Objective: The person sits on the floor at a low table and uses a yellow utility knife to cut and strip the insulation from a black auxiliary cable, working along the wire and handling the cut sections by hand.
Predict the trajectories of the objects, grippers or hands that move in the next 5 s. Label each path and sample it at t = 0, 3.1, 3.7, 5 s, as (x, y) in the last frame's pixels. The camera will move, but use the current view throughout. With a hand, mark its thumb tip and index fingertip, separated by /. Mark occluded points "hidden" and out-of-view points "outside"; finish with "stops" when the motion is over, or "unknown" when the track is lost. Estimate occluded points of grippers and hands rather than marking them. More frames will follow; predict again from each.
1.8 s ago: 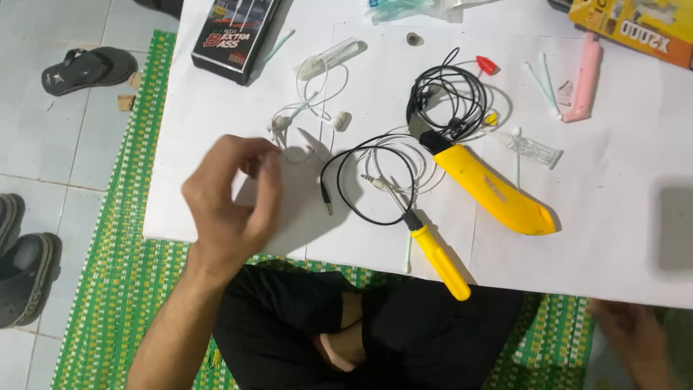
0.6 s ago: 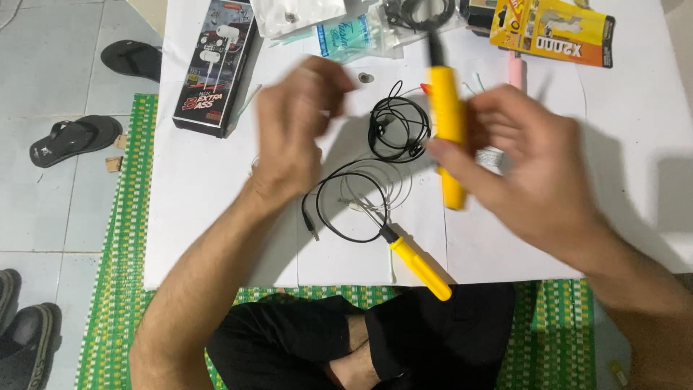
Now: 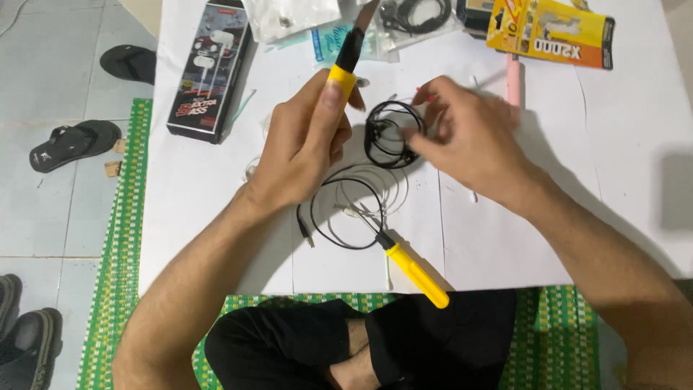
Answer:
yellow utility knife: (334, 95) (332, 107) (385, 83) (456, 101)
black wired earphones: (392, 136) (394, 121) (394, 121) (387, 135)
left hand: (331, 90)/(360, 104) (353, 106)/(332, 92) (397, 95)/(377, 48) (394, 113)/(393, 91)
right hand: (411, 133)/(415, 103) (590, 323)/(566, 163) (391, 141)/(393, 114) (426, 127)/(425, 104)

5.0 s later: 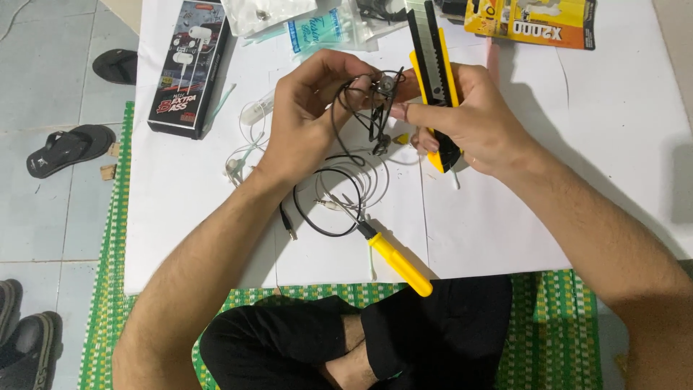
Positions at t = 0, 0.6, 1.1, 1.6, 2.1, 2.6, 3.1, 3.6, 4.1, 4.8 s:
yellow utility knife: (435, 87) (442, 82) (441, 83) (440, 83) (436, 83) (438, 82) (447, 88) (429, 100) (428, 101) (411, 140)
black wired earphones: (366, 121) (381, 126) (386, 130) (391, 139) (377, 136) (380, 151) (373, 157) (376, 162) (377, 163) (366, 152)
left hand: (369, 97)/(367, 76) (380, 109)/(377, 92) (382, 112)/(378, 69) (385, 119)/(382, 100) (361, 86)/(363, 70) (378, 110)/(381, 115) (379, 107)/(368, 126) (383, 119)/(379, 133) (383, 118)/(381, 125) (360, 89)/(359, 82)
right hand: (408, 114)/(406, 92) (409, 90)/(411, 82) (405, 95)/(409, 90) (406, 98)/(408, 93) (406, 100)/(405, 86) (397, 87)/(405, 92) (433, 72)/(417, 107) (397, 115)/(395, 95) (397, 111)/(394, 97) (386, 138)/(399, 152)

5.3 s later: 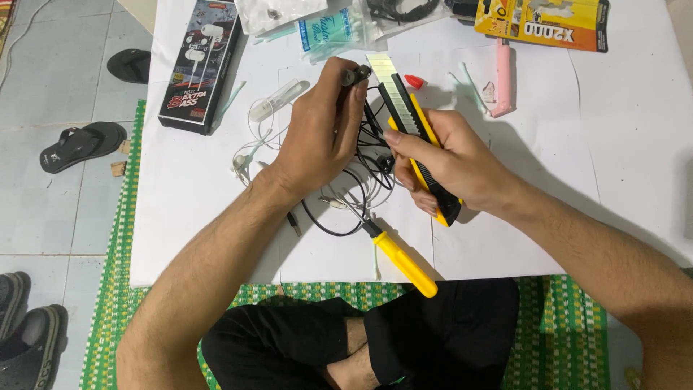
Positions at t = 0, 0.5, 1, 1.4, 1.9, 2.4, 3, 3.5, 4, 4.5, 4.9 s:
left hand: (365, 89)/(364, 81) (363, 91)/(361, 80) (362, 92)/(359, 81) (370, 101)/(362, 91) (369, 100)/(361, 87) (372, 106)/(363, 94) (372, 103)/(362, 92) (375, 102)/(364, 91) (370, 99)/(361, 92) (375, 107)/(365, 99) (372, 102)/(363, 92)
right hand: (391, 142)/(404, 152) (394, 136)/(404, 158) (396, 133)/(405, 160) (395, 133)/(408, 162) (394, 131)/(404, 163) (395, 130)/(403, 158) stops

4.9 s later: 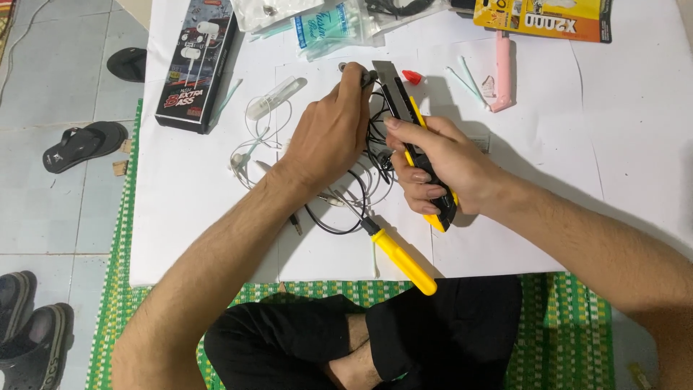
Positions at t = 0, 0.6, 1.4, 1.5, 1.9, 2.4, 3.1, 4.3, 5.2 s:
yellow utility knife: (415, 147) (418, 147) (420, 147) (419, 147) (420, 147) (418, 146) (451, 105) (422, 133) (416, 138)
black wired earphones: (375, 154) (377, 154) (380, 153) (379, 154) (379, 154) (377, 151) (392, 161) (380, 160) (375, 165)
left hand: (370, 97)/(361, 87) (373, 101)/(364, 88) (372, 92)/(362, 84) (371, 93)/(363, 84) (374, 98)/(363, 91) (372, 94)/(366, 85) (394, 116)/(388, 136) (372, 92)/(375, 105) (368, 92)/(371, 104)
right hand: (395, 120)/(401, 148) (397, 119)/(404, 148) (398, 117)/(403, 146) (398, 117)/(404, 146) (398, 118)/(405, 148) (398, 118)/(401, 145) (418, 95)/(398, 85) (397, 116)/(406, 142) (391, 126)/(407, 150)

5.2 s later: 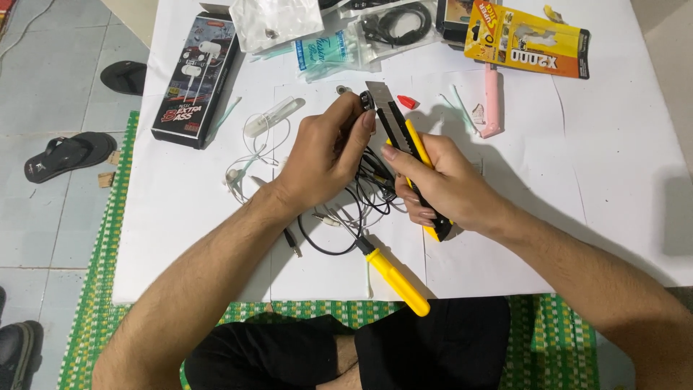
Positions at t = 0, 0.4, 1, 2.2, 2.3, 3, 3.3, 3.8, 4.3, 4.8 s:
yellow utility knife: (410, 160) (410, 159) (411, 166) (413, 170) stops

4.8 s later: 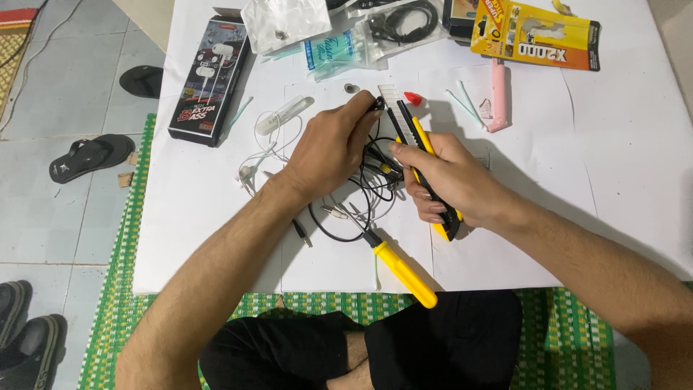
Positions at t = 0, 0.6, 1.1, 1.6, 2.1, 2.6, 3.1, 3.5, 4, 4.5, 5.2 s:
yellow utility knife: (422, 163) (421, 164) (424, 166) (426, 167) (428, 168) (425, 162) (439, 145) (443, 131) (446, 125) (448, 123) (444, 127)
black wired earphones: (377, 171) (376, 173) (375, 175) (375, 173) (372, 169) (373, 165) (378, 162) (385, 165) (385, 158) (383, 168) (376, 180)
left hand: (376, 115)/(374, 124) (375, 113)/(372, 123) (373, 117)/(370, 120) (373, 117)/(369, 122) (369, 116)/(371, 118) (372, 109)/(376, 106) (374, 106)/(390, 123) (388, 123)/(392, 144) (399, 139)/(402, 95) (396, 139)/(395, 117) (389, 124)/(400, 106)
right hand: (396, 148)/(406, 169) (396, 149)/(408, 173) (398, 152)/(412, 180) (400, 151)/(414, 177) (401, 152)/(415, 178) (397, 146)/(413, 172) (408, 125)/(423, 161) (410, 119)/(408, 124) (419, 113)/(410, 109) (423, 114)/(412, 111) (415, 120)/(414, 126)

